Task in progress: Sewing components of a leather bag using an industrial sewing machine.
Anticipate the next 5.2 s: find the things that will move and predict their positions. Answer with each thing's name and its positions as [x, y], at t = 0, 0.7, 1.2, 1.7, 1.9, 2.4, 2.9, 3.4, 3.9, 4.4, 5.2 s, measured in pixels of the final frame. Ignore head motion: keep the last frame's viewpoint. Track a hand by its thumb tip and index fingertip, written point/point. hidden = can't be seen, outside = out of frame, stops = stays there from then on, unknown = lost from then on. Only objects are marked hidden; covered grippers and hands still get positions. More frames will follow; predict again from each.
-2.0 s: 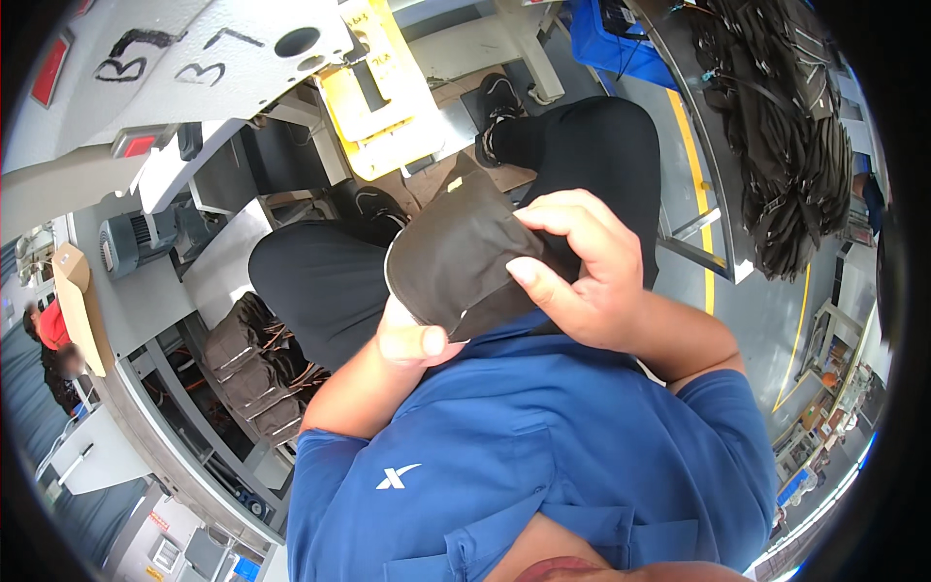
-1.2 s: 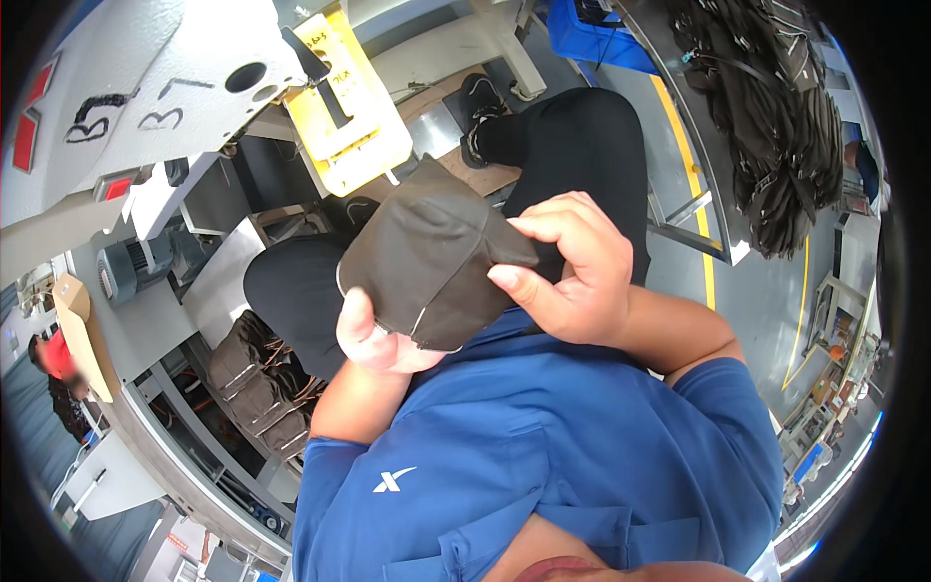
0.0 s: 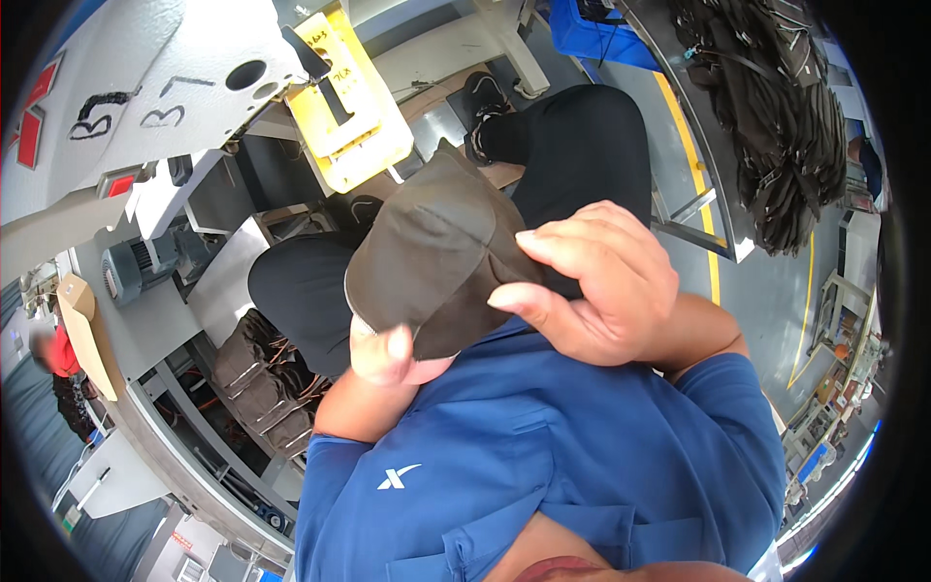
dark brown zippered pouch: [439, 250] [437, 264] [467, 266] [466, 251] [465, 274] [456, 326] [425, 263] [425, 258] [444, 307] [468, 285] [455, 327]
left hand: [395, 356]/[425, 211] [339, 300]/[424, 211] [451, 261]/[474, 225] [479, 302]/[480, 267] [466, 310]/[446, 294] [432, 314]/[415, 306] [453, 304]/[429, 300] [452, 301]/[433, 293] unknown
right hand: [494, 298]/[534, 246] [521, 280]/[546, 257] [685, 250]/[698, 169] [704, 253]/[705, 166] [722, 287]/[727, 180] [494, 317]/[500, 285] [466, 346]/[466, 310] [471, 347]/[433, 312] [461, 337]/[485, 303] [478, 329]/[507, 286] [493, 350]/[507, 310]

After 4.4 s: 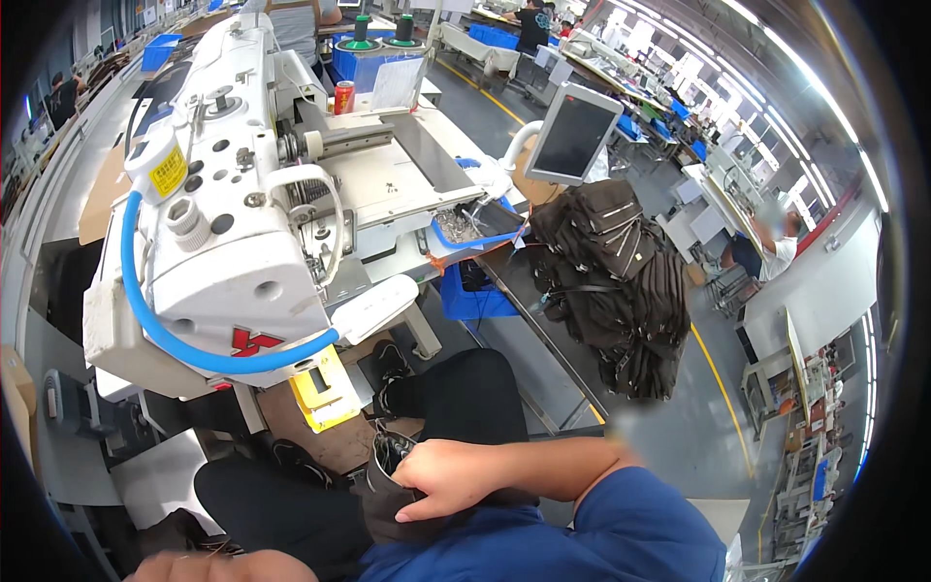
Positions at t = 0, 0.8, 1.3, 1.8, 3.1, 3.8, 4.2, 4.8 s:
dark brown zippered pouch: [396, 492] [390, 519] [395, 527] [399, 522] [386, 503] [388, 499] [379, 496] [353, 443]
right hand: [407, 518]/[422, 491] [420, 532]/[425, 508] [425, 536]/[427, 510] [427, 525]/[421, 503] [402, 494]/[405, 475] [389, 478]/[386, 473] [392, 465]/[396, 457] [364, 401]/[375, 398]

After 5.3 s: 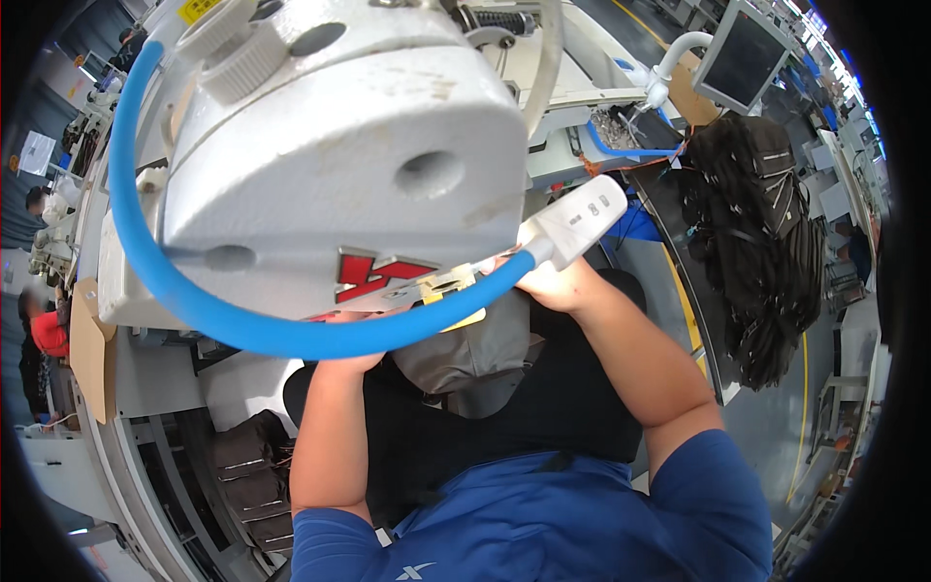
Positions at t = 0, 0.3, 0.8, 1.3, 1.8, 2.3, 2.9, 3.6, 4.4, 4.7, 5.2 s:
dark brown zippered pouch: [465, 346] [466, 339] [456, 348] [460, 356] [455, 358] [446, 358] [469, 361] [460, 358] [466, 342] stops
right hand: [488, 271]/[475, 261] [482, 273]/[470, 243] [483, 272]/[490, 268] [474, 280]/[477, 273] [471, 273]/[481, 272] [470, 276]/[474, 272] [470, 268]/[484, 280] [471, 278]/[493, 274] [487, 337]/[524, 357] [492, 333]/[527, 356] [495, 350]/[528, 374]

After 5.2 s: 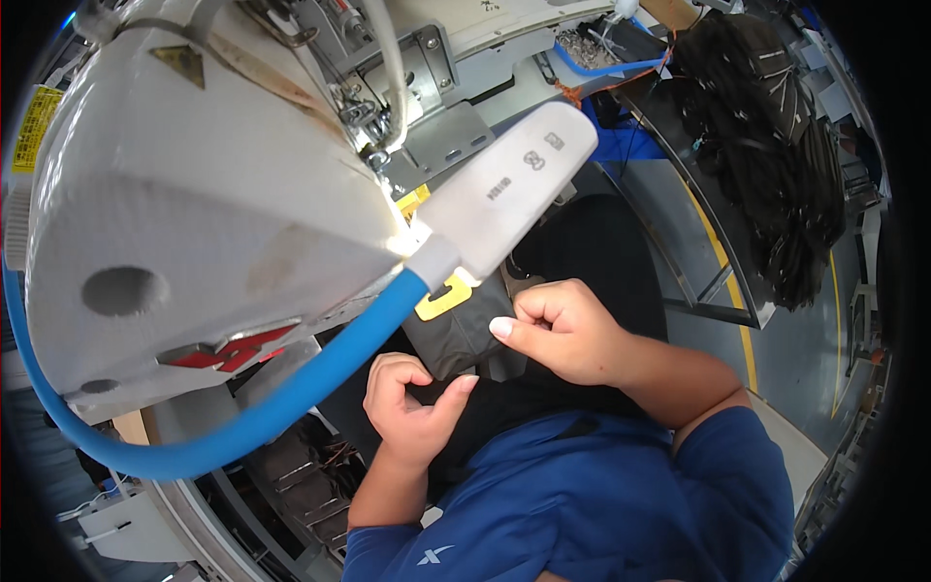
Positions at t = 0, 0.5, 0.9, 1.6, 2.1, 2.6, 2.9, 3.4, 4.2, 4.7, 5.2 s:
dark brown zippered pouch: [458, 323] [453, 307] [454, 313] [469, 318] [475, 364] [468, 303] [480, 293] [474, 293] [462, 334] [465, 316] [461, 309]
left hand: [468, 372]/[434, 380] [456, 367]/[438, 375] [439, 366]/[425, 374] [476, 329]/[443, 294] [347, 263]/[347, 243] [355, 258]/[354, 238] [355, 259]/[352, 237] [353, 267]/[348, 242] [367, 281]/[349, 248] [450, 358]/[443, 390] [458, 366]/[440, 379]
right hand: [496, 325]/[539, 343] [497, 321]/[542, 341] [488, 312]/[532, 326] [479, 268]/[467, 242] [452, 219]/[475, 243] [443, 227]/[466, 247] [451, 244]/[454, 244] [449, 227]/[465, 241] [442, 229]/[456, 240] [494, 315]/[540, 329] [505, 315]/[543, 329]

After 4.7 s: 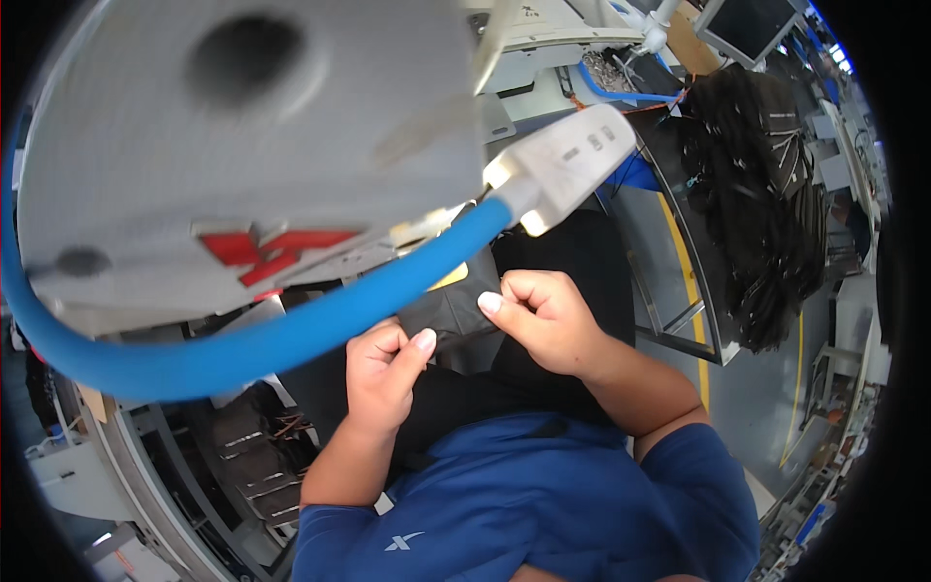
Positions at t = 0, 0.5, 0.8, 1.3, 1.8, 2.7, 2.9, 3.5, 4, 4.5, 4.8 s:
dark brown zippered pouch: [451, 298] [448, 290] [458, 282] [447, 286] [457, 272] [480, 258] [489, 243] [491, 230] [451, 242] [423, 248] [408, 247]
left hand: [429, 338]/[417, 370] [437, 347]/[416, 358] [465, 346]/[451, 313] [465, 348]/[452, 317] [378, 230]/[397, 226] [404, 343]/[420, 325] [406, 321]/[422, 300] [388, 294]/[399, 280] [393, 286]/[396, 273] [390, 285]/[395, 269] [382, 288]/[387, 271]
right hand: [481, 301]/[522, 323] [492, 303]/[526, 323] [498, 306]/[528, 327] [495, 306]/[528, 328] [494, 182]/[473, 194] [590, 359]/[526, 234] [469, 330]/[475, 250] [486, 262]/[477, 249] [504, 259]/[469, 230] [505, 262]/[464, 234] [500, 258]/[459, 234]

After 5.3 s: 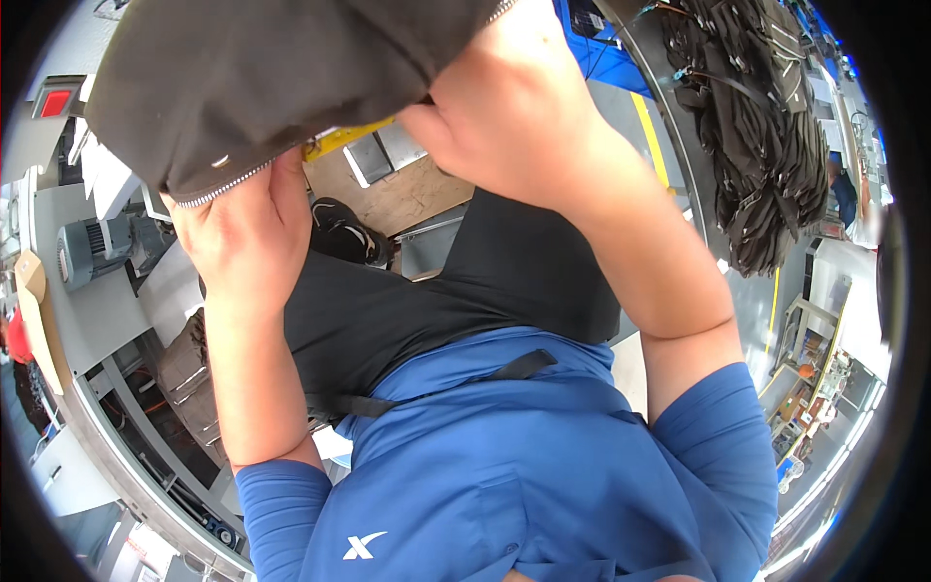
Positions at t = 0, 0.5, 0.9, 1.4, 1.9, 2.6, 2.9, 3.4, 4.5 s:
dark brown zippered pouch: [276, 76] [245, 82] [239, 75] [237, 73] [276, 76] [345, 154] [338, 128] [346, 119] [364, 109]
left hand: [281, 134]/[273, 117] [281, 130]/[268, 116] [277, 128]/[263, 111] [274, 134]/[260, 117] [276, 162]/[268, 141] [293, 234]/[224, 109] [339, 220]/[274, 126] [329, 183]/[318, 230] [392, 212]/[341, 159]
right hand: [415, 95]/[355, 49] [412, 92]/[381, 46] [403, 91]/[390, 56] [404, 85]/[396, 65] [414, 137]/[396, 81] [403, 133]/[368, 13] [409, 181]/[370, 70] [415, 152]/[455, 153] [387, 10]/[379, 30]

